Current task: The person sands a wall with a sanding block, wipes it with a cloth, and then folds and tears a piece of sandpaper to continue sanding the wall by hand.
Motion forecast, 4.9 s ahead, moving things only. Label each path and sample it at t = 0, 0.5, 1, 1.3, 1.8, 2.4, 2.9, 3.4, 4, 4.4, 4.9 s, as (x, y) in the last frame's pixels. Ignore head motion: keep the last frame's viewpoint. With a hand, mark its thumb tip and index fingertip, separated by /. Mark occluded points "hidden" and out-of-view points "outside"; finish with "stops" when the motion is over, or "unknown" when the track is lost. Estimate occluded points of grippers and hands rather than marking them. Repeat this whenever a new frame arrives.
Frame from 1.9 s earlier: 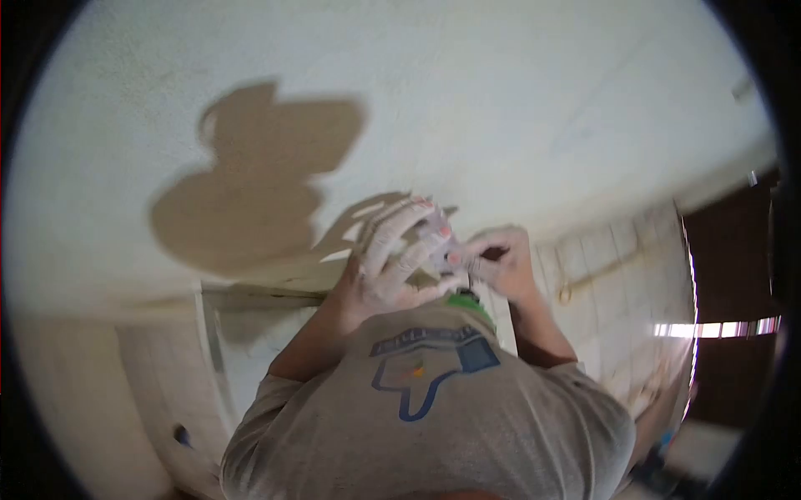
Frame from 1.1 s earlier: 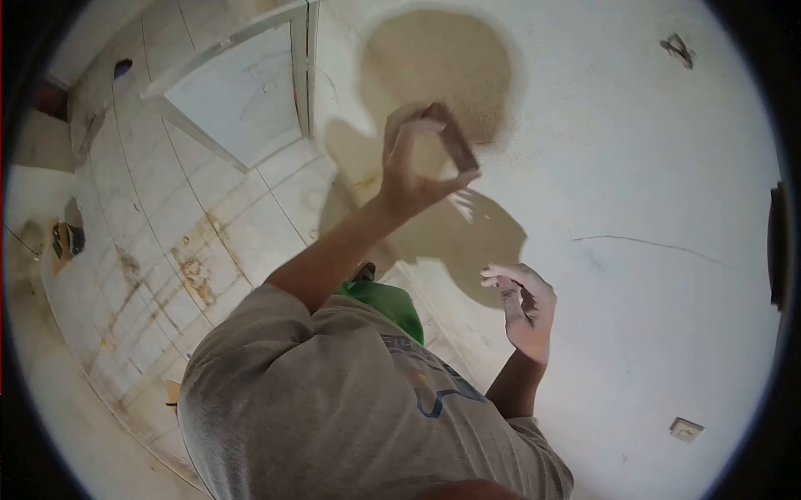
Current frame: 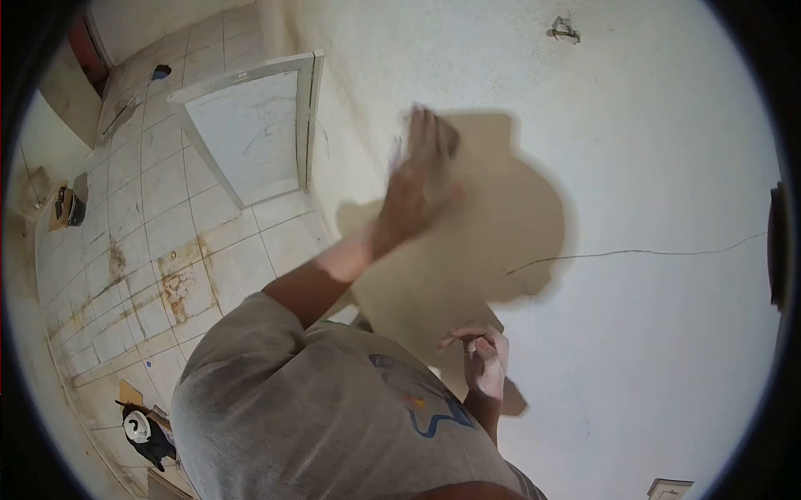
folded piece of sandpaper: (441, 135) (405, 81) (412, 161) (403, 141) (397, 140) (395, 128) (399, 156) (390, 188) (387, 183) (446, 188) (456, 136)
left hand: (464, 188)/(435, 118) (436, 125)/(407, 84) (432, 199)/(406, 153) (427, 191)/(402, 137) (420, 194)/(390, 140) (426, 184)/(392, 126) (428, 207)/(391, 152) (413, 229)/(387, 188) (411, 214)/(387, 187) (461, 245)/(439, 183) (476, 211)/(449, 131)
right hand: (483, 339)/(453, 331) (468, 330)/(446, 319) (498, 342)/(460, 330) (501, 370)/(478, 316) (481, 381)/(470, 321) (470, 404)/(470, 342) (446, 388)/(451, 331) (450, 375)/(453, 325) (449, 358)/(446, 314) (451, 368)/(450, 319) (441, 363)/(441, 312)

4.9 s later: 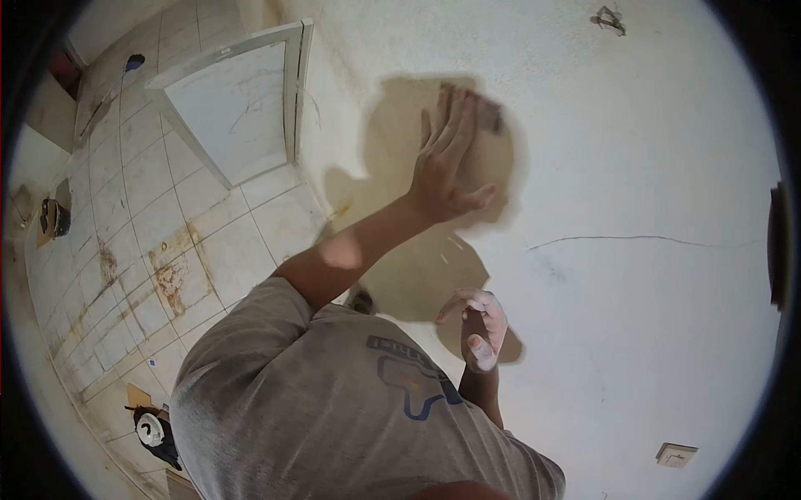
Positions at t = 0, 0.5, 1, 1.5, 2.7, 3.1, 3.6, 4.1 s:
folded piece of sandpaper: (476, 109) (458, 156) (411, 152) (402, 159) (302, 316) (277, 147) (266, 126) (263, 163)
left hand: (496, 186)/(468, 103) (458, 218)/(456, 149) (411, 177)/(410, 146) (382, 167)/(381, 158) (292, 304)/(302, 303) (266, 149)/(295, 156) (283, 122)/(284, 137) (245, 147)/(274, 147)
right hand: (473, 342)/(465, 289) (458, 326)/(458, 289) (478, 328)/(474, 311) (448, 385)/(441, 369) (281, 346)/(320, 302) (251, 146)/(296, 126) (257, 106)/(284, 115) (285, 145)/(295, 152)

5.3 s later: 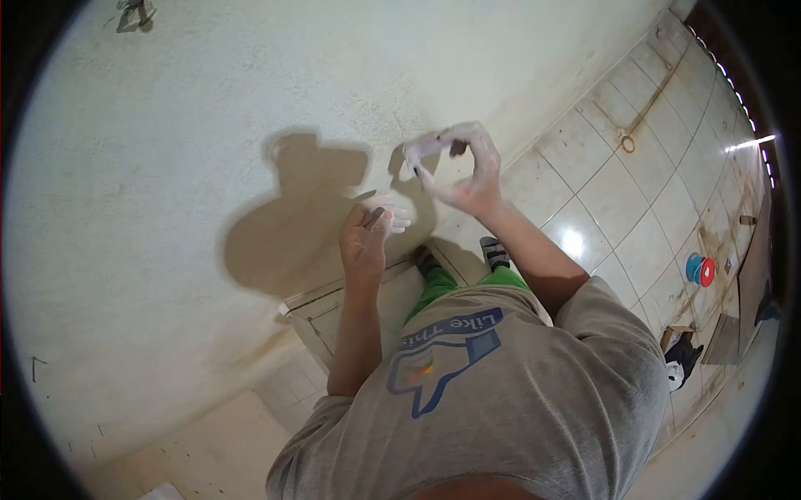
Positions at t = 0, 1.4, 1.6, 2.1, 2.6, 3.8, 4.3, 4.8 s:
folded piece of sandpaper: (425, 149) (443, 222) (441, 218) (446, 225) (449, 230) (416, 211) (406, 205) (415, 139)
left hand: (386, 213)/(389, 200) (423, 227)/(436, 215) (424, 228)/(437, 212) (433, 232)/(438, 213) (438, 239)/(449, 221) (410, 218)/(409, 205) (391, 211)/(389, 196) (378, 236)/(383, 228)
right hand: (424, 168)/(445, 138) (449, 266)/(443, 185) (459, 271)/(458, 178) (466, 265)/(459, 191) (471, 236)/(462, 196) (425, 240)/(424, 179) (408, 229)/(413, 171) (400, 159)/(432, 115)

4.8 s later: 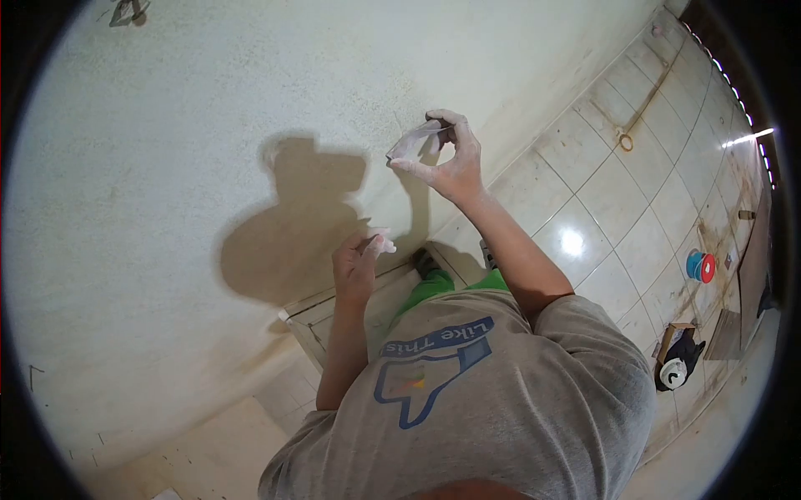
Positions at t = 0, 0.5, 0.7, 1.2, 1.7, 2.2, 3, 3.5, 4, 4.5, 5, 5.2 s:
folded piece of sandpaper: (414, 140) (415, 142) (423, 148) (439, 127) (467, 115) (464, 122) (415, 154) (434, 121) (428, 122) (449, 97) (448, 94) (356, 192)
left hand: (378, 240)/(383, 232) (390, 235)/(394, 221) (377, 225)/(378, 214) (381, 228)/(386, 217) (326, 233)/(353, 238) (337, 248)/(351, 262) (321, 279)/(350, 270) (305, 285)/(347, 266) (307, 282)/(349, 270) (306, 293)/(349, 283) (303, 294)/(345, 293) (307, 289)/(350, 294)
right hand: (400, 161)/(432, 116) (407, 168)/(432, 122) (424, 161)/(442, 124) (437, 131)/(457, 108) (463, 116)/(486, 105) (461, 120)/(473, 118) (416, 163)/(414, 156) (451, 116)/(451, 114) (434, 116)/(449, 113) (466, 96)/(473, 100) (454, 93)/(464, 95) (367, 187)/(371, 179)

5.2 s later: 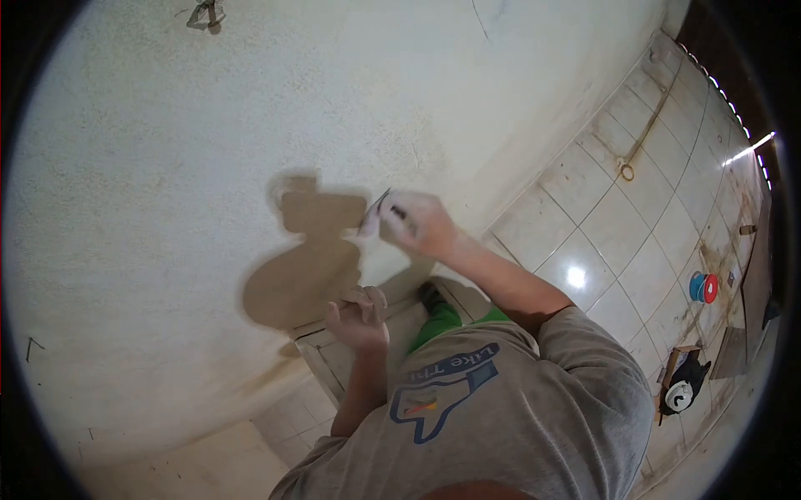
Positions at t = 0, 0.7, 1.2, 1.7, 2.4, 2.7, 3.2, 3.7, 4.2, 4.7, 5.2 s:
folded piece of sandpaper: (374, 216) (434, 122) (405, 207) (415, 279) (427, 436) (475, 421) (633, 274) (605, 252) (513, 204) (410, 164) (365, 134)
left hand: (323, 305)/(364, 312) (303, 318)/(334, 339) (388, 318)/(393, 348) (429, 370)/(401, 358) (436, 439)/(429, 430) (474, 420)/(465, 404) (632, 271)/(606, 250) (614, 257)/(598, 263) (544, 197)/(512, 200) (452, 155)/(408, 168) (433, 107)/(364, 133)
right hand: (385, 213)/(389, 205) (450, 114)/(458, 111) (419, 196)/(420, 189) (430, 279)/(416, 274) (443, 439)/(436, 426) (497, 431)/(485, 424) (657, 300)/(633, 243) (608, 249)/(582, 225) (515, 208)/(457, 189) (513, 173)/(485, 175) (555, 124)/(535, 135)

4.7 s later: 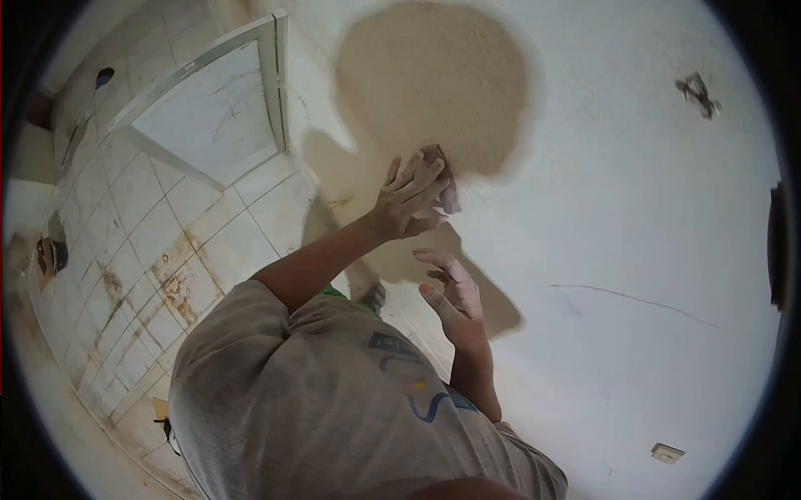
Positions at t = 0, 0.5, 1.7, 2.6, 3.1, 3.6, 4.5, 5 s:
folded piece of sandpaper: (442, 179) (503, 153) (426, 184) (464, 73) (448, 176) (445, 192) stops
left hand: (440, 223)/(439, 176) (504, 225)/(505, 152) (425, 224)/(427, 183) (479, 152)/(465, 68) (466, 235)/(443, 169) (464, 253)/(445, 186) (459, 255)/(461, 203) (455, 252)/(457, 206)
right hand: (420, 287)/(421, 257) (462, 338)/(453, 315) (463, 306)/(450, 287) (468, 320)/(461, 305) (460, 326)/(452, 307) (447, 328)/(442, 320) (460, 325)/(451, 320) (461, 319)/(455, 316)

